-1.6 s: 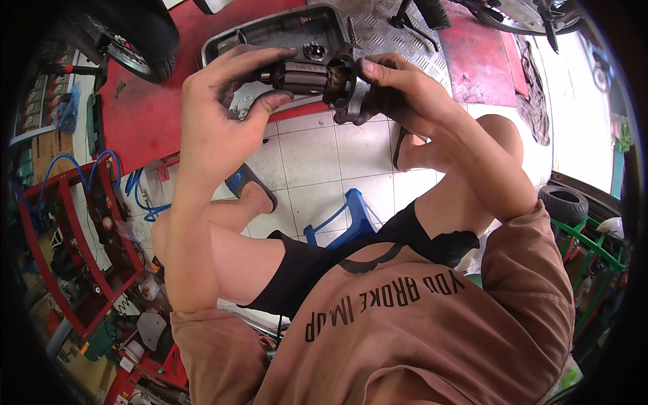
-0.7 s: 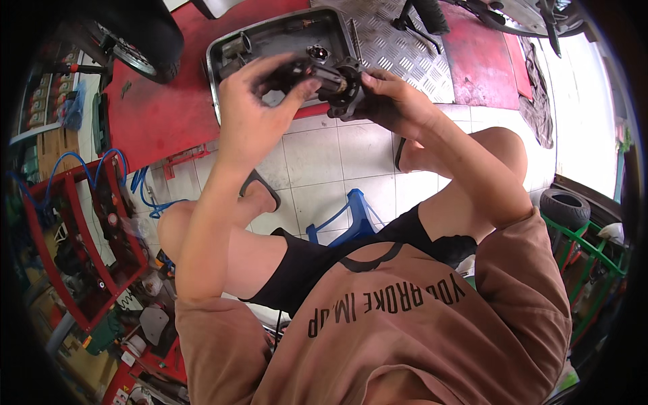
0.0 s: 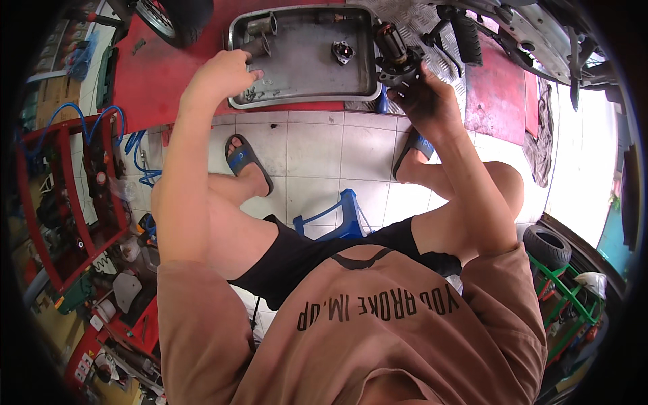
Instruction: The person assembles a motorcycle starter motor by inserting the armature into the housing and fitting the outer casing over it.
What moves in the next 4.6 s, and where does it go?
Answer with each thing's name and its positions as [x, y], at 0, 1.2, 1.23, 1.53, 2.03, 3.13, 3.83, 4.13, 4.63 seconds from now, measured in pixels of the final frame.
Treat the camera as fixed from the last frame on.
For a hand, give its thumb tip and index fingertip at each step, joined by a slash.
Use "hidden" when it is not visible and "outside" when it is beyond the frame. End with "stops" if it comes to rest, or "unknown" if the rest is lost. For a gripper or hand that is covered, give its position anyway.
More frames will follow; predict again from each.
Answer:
starter motor armature: [391, 44] [333, 84] [335, 85] [341, 88] [346, 72] [399, 86] [368, 62] stops
dark metal motor end housing: [401, 69] [361, 85] [363, 87] [367, 97] [376, 90] [422, 71] [401, 64] stops
grey cylindrical motor casing: [257, 48] [257, 48] [257, 48] [257, 48] [259, 48] [310, 38] [326, 48] [332, 53] [338, 56]
left hand: [259, 73]/[244, 59] [313, 91]/[310, 73] [316, 92]/[313, 72] [306, 104]/[316, 78] [257, 62]/[247, 42] [265, 35]/[290, 17] [336, 63]/[323, 39] [339, 68]/[324, 41] [345, 78]/[328, 40]
right hand: [423, 64]/[403, 59] [368, 87]/[364, 76] [372, 89]/[366, 77] [378, 88]/[365, 85] [387, 76]/[376, 79] [449, 98]/[400, 47] [403, 80]/[405, 35] [394, 84]/[400, 36] [392, 85]/[401, 37]

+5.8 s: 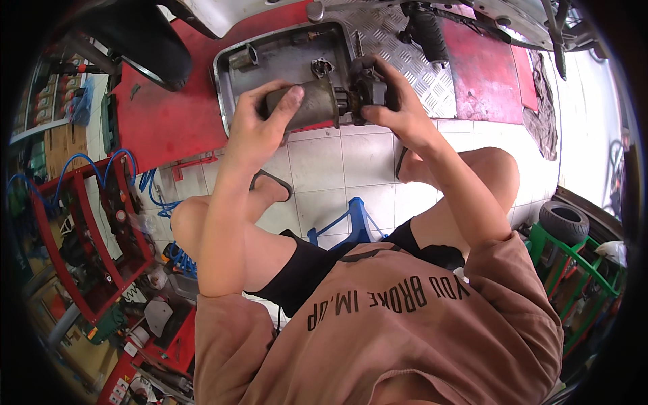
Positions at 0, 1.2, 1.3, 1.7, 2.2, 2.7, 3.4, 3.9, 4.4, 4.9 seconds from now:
starter motor armature: [342, 100] [354, 96] [342, 103] [349, 107] [363, 87] [350, 101] hidden hidden hidden hidden
dark metal motor end housing: [371, 91] [399, 88] [386, 96] [381, 102] [409, 84] [395, 95] [387, 113] [384, 121] [382, 111] [379, 108]
grey cylindrical motor casing: [303, 104] [273, 108] [291, 109] [303, 112] [268, 106] [300, 112] [317, 115] stops
left hand: [301, 87]/[301, 98] [258, 95]/[263, 97] [282, 97]/[282, 101] [308, 110]/[297, 100] [268, 97]/[265, 92] [305, 109]/[299, 100] [322, 119]/[310, 100] [308, 96]/[314, 106] [316, 99]/[318, 104] [321, 104]/[317, 104]
right hand: [359, 114]/[353, 64] [373, 105]/[379, 77] [361, 112]/[366, 83] [354, 119]/[360, 93] [378, 95]/[390, 74] [361, 114]/[367, 82] [357, 127]/[361, 91] [357, 135]/[360, 97] [363, 130]/[360, 90] [363, 131]/[359, 78]

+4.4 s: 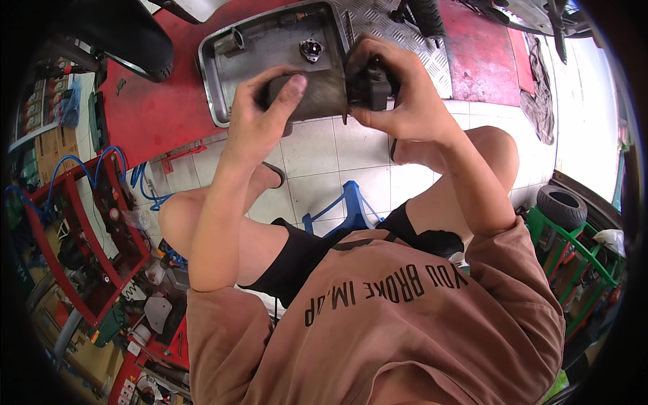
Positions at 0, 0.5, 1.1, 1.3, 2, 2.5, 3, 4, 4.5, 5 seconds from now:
dark metal motor end housing: [376, 88] [372, 84] [364, 78] [361, 76] [344, 83] [347, 88] [353, 95] [323, 92] [340, 100] [343, 114]
grey cylindrical motor casing: [309, 95] [308, 97] [303, 94] [299, 93] [286, 103] [293, 107] [304, 109] [278, 106] [288, 109] [289, 120]
left hand: [303, 77]/[306, 83] [308, 82]/[304, 82] [301, 86]/[295, 87] [294, 82]/[292, 90] [287, 100]/[279, 94] [296, 109]/[281, 88] [313, 111]/[295, 92] [257, 82]/[272, 105] [297, 110]/[287, 96] [298, 115]/[291, 111]
right hand: [355, 109]/[350, 66] [355, 109]/[349, 52] [345, 104]/[340, 46] [340, 105]/[337, 43] [333, 118]/[324, 55] [335, 120]/[324, 59] [340, 131]/[334, 72] [333, 127]/[322, 59] [341, 119]/[335, 61] [344, 130]/[342, 69]

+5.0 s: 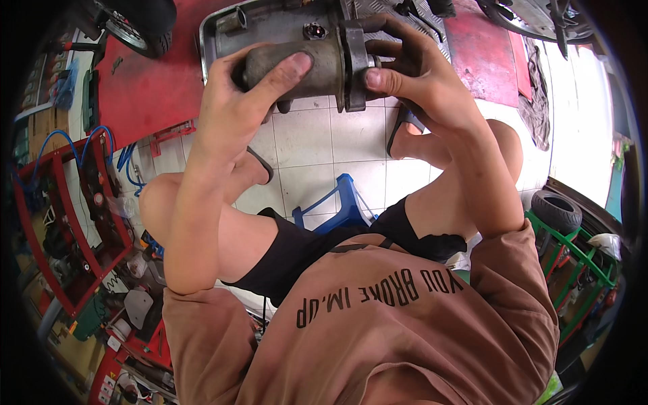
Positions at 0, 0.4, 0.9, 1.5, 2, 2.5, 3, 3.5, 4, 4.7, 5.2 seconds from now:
dark metal motor end housing: [355, 67] [349, 70] [351, 69] [381, 81] [385, 83] [371, 55] [333, 56] [369, 47] [372, 66] [360, 96] [360, 91]
grey cylindrical motor casing: [295, 70] [292, 76] [295, 82] [313, 90] [319, 97] [308, 64] [286, 71] [305, 57] [306, 70] [295, 99] [301, 93]
left hand: [307, 59]/[297, 65] [263, 57]/[284, 64] [273, 66]/[292, 71] [338, 117]/[309, 66] [346, 127]/[318, 72] [284, 37]/[303, 47] [264, 38]/[313, 45] [220, 40]/[294, 45] [320, 84]/[302, 52] [309, 132]/[288, 64] [314, 124]/[299, 62]
right hand: [358, 77]/[354, 28] [348, 84]/[349, 36] [350, 94]/[357, 32] [372, 123]/[372, 48] [375, 131]/[377, 48] [373, 110]/[373, 21] [350, 125]/outside [365, 107]/[358, 1] [362, 119]/[345, 21] [363, 168]/[349, 36] [363, 145]/[351, 36]

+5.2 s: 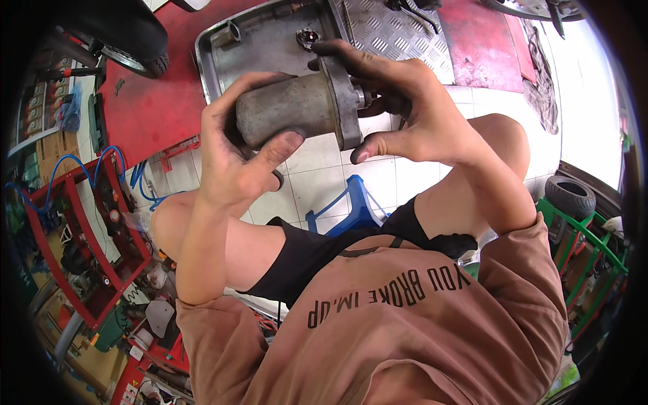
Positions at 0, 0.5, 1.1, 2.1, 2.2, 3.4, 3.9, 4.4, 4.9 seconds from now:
dark metal motor end housing: [345, 101] [348, 94] [343, 90] [335, 75] [336, 74] [301, 105] [310, 122] [312, 135] [313, 136]
grey cylindrical motor casing: [288, 110] [294, 114] [314, 126] [319, 92] [320, 92] [302, 112] [324, 123] [325, 131] [327, 131]
long blue-handled screwdriver: [349, 23] [349, 23] [349, 23] [349, 23] [349, 23] [325, 42] [362, 37] [381, 17] [303, 71]
left hand: [302, 140]/[282, 80] [314, 146]/[288, 80] [305, 159]/[308, 102] [297, 117]/[293, 45] [300, 117]/[287, 42] [312, 103]/[313, 105] [330, 121]/[325, 123] [330, 136]/[322, 137] [334, 134]/[325, 141]
right hand: [355, 154]/[330, 46] [363, 123]/[327, 38] [351, 113]/[327, 76] [336, 69]/[330, 67] [337, 67]/[331, 64] [344, 63]/[349, 63] [376, 65]/[382, 59] [411, 29]/[420, 35] [349, 64]/[353, 53]

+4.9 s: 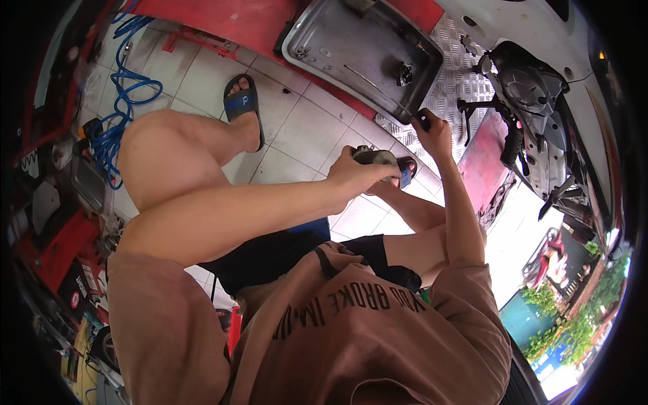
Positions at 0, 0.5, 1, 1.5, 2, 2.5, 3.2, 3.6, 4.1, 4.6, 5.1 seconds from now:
dark metal motor end housing: [367, 156] [370, 158] [367, 156] [368, 157] [368, 158] [368, 158] [371, 149] [374, 71] [390, 25] [379, 25] [381, 28]
grey cylindrical motor casing: [381, 163] [386, 164] [383, 164] [385, 165] [384, 166] [384, 166] [384, 158] [379, 88] [381, 38] [380, 52] [382, 55]
long blue-handled screwdriver: [392, 99] [374, 93] [370, 92] [370, 93] [371, 92] [368, 93] [385, 90] [433, 82] [443, 97] [427, 99] [426, 98]
small metal screw: hidden hidden hidden hidden hidden hidden [329, 55] [395, 13] [408, 23] [378, 24] [378, 27]
left hand: [397, 177]/[361, 162] [401, 176]/[367, 163] [399, 176]/[364, 164] [401, 177]/[365, 165] [401, 179]/[364, 166] [400, 178]/[365, 166] [402, 171]/[369, 156] [398, 111]/[378, 74] [401, 56]/[383, 20] [388, 76]/[376, 20] [390, 82]/[375, 18]
right hand: [411, 120]/[418, 114] [401, 114]/[407, 108] [400, 114]/[405, 108] [399, 116]/[405, 107] [399, 115]/[406, 105] [397, 114]/[404, 105] [410, 113]/[417, 107] [450, 129]/[452, 127] [465, 155]/[465, 149] [455, 150]/[459, 145] [454, 149]/[457, 144]

